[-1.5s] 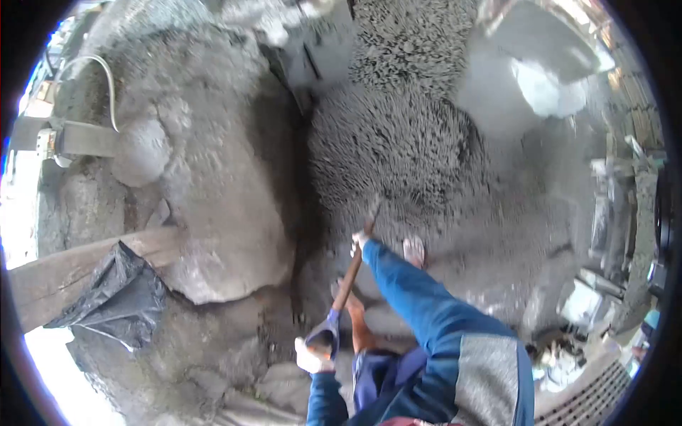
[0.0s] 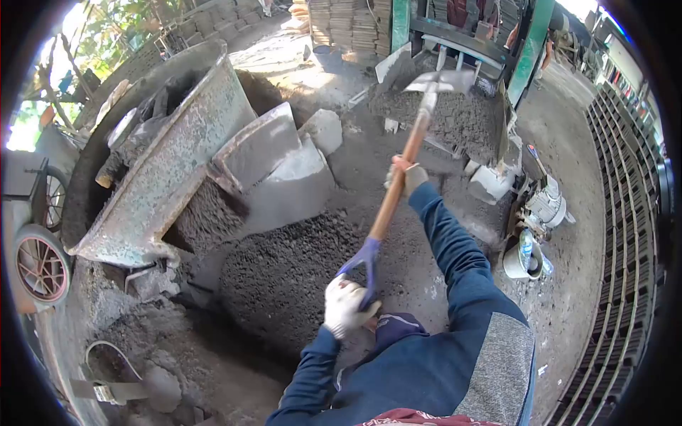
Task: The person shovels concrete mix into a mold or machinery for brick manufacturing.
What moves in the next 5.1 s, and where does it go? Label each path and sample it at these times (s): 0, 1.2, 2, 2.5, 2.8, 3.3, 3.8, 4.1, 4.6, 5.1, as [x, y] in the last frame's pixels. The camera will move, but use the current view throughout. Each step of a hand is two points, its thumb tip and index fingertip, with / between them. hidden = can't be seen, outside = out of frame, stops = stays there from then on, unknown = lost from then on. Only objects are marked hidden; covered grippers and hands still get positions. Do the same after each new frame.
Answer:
wooden shovel with purple D-grip: [393, 194] [334, 362] [361, 143] [409, 257] [398, 325] [373, 241] [397, 289] [392, 261] [398, 369] [406, 370]
left hand: [377, 305]/[365, 301] outside/[349, 424] [305, 225]/[304, 232] [356, 334]/[350, 319] [325, 413]/[299, 412] [389, 273]/[387, 275] [417, 351]/[415, 354] [404, 309]/[402, 311] outside [418, 416]/[418, 413]
right hand: [395, 159]/[395, 162] [325, 351]/[326, 356] [373, 100]/[375, 103] [422, 225]/[425, 231] [389, 316]/[392, 315] [363, 238]/[364, 238] [394, 308]/[397, 301] [387, 266]/[389, 266] [395, 374]/[397, 372] [399, 361]/[400, 363]

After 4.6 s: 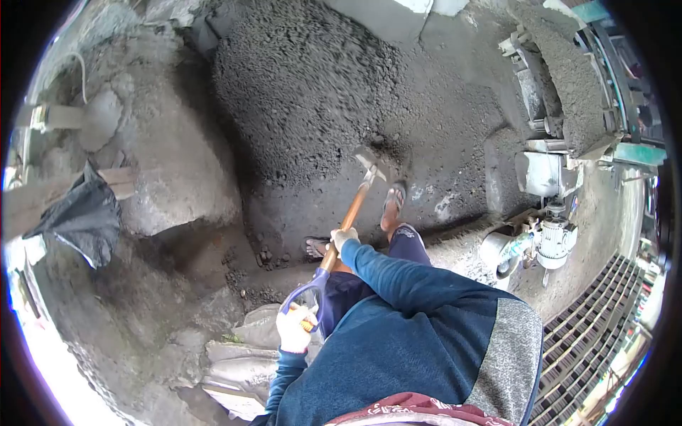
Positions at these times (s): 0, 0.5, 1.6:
wooden shovel with purple D-grip: [344, 227] [350, 235] [417, 158]
left hand: [304, 309]/[302, 312] [324, 296]/[326, 293] [399, 207]/[401, 203]
right hand: [333, 231]/[337, 230] [348, 221]/[346, 224] [400, 160]/[402, 165]

